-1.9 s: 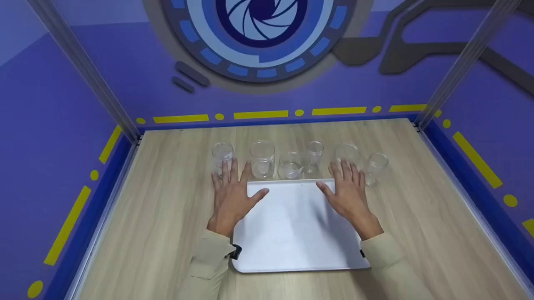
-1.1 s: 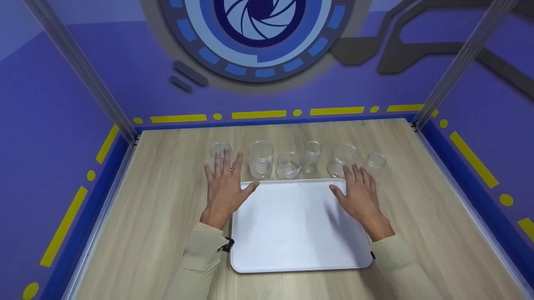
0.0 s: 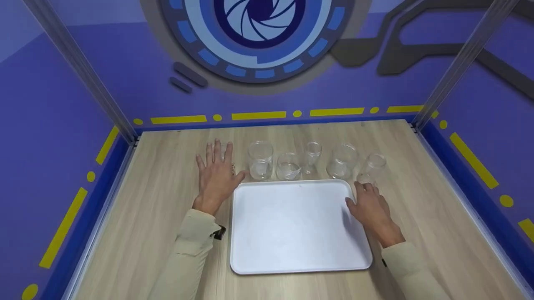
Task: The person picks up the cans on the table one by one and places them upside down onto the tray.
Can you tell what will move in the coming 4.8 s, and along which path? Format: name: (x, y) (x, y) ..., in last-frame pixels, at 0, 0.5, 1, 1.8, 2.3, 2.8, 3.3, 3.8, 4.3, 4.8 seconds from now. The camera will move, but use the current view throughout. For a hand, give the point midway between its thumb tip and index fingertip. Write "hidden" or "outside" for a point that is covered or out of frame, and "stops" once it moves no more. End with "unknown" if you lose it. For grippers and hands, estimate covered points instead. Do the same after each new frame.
clear jar with floral label: (223, 163) (223, 163) (223, 163) (223, 163) (223, 163) (223, 163) (223, 163) (225, 159) (224, 154) (228, 149)
left hand: (241, 160) (237, 154) (235, 151) (234, 150) (231, 150) (231, 150) (232, 151) (235, 150) (237, 149) (238, 145)
right hand: (356, 193) (359, 199) (360, 207) stops

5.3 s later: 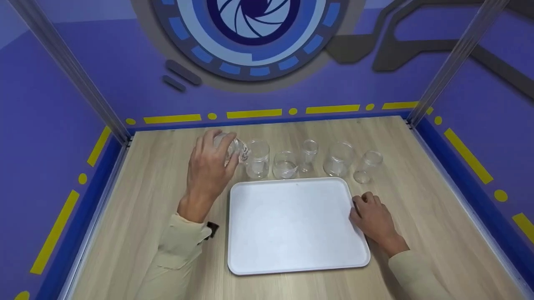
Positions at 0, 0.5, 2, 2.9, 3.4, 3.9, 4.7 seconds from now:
clear jar with floral label: (230, 149) (238, 149) (277, 161) (282, 169) (282, 170) (282, 170) (288, 172)
left hand: (239, 146) (242, 147) (251, 165) (254, 170) (253, 170) (253, 170) (258, 172)
right hand: (356, 206) (356, 206) (356, 206) (357, 207) (355, 196) (343, 183) (330, 175)

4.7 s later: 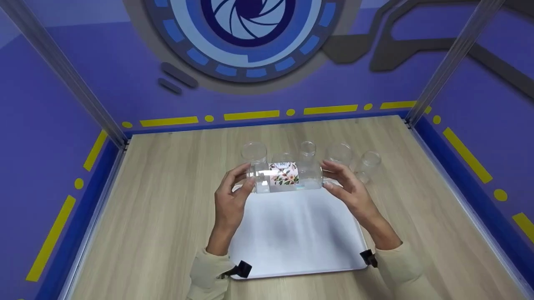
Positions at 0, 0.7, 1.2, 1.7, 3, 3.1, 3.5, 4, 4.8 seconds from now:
clear jar with floral label: (285, 175) (287, 177) (290, 177) (299, 173) (311, 180) (311, 179) (318, 181) (327, 185) (335, 192)
left hand: (255, 175) (257, 177) (258, 177) (246, 179) (233, 196) (232, 197) (233, 202) (233, 206) (232, 207)
right hand: (328, 177) (322, 175) (325, 175) (334, 171) (338, 173) (338, 173) (337, 174) (336, 179) (336, 184)

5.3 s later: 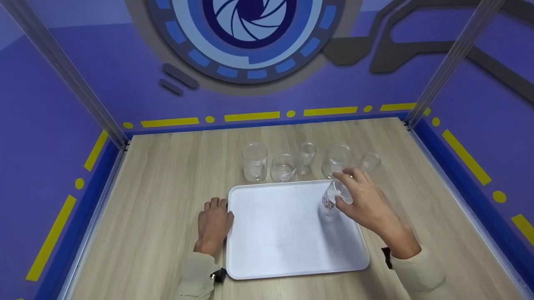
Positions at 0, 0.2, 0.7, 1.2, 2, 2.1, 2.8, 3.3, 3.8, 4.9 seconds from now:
right hand: (338, 189) (337, 191) (339, 194) (339, 196) (342, 193) (341, 193) (340, 187) (353, 172) (367, 164) (370, 159)

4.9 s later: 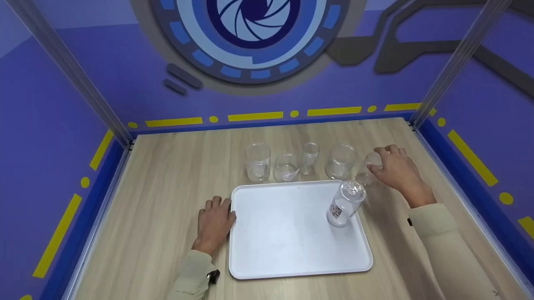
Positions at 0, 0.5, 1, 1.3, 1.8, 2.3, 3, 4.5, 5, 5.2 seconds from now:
slim plain clear jar: (370, 169) (369, 169) (369, 169) (369, 169) (370, 169) (370, 167) (367, 166) (357, 161) (353, 162) (350, 162)

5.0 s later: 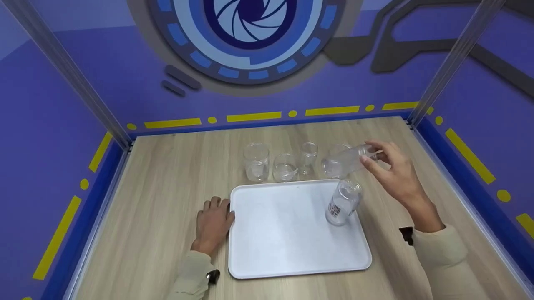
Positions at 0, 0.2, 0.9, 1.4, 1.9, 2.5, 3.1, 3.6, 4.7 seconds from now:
slim plain clear jar: (350, 161) (347, 161) (340, 163) (338, 165) (336, 169) (328, 174) (319, 178) (310, 179) (304, 183)
left hand: (234, 209) (234, 209) (235, 208) (239, 197) (256, 183) (272, 181) (285, 180) stops
right hand: (367, 154) (367, 155) (366, 158) (364, 160) (362, 164) (353, 168) (345, 171) (337, 173) (331, 178)

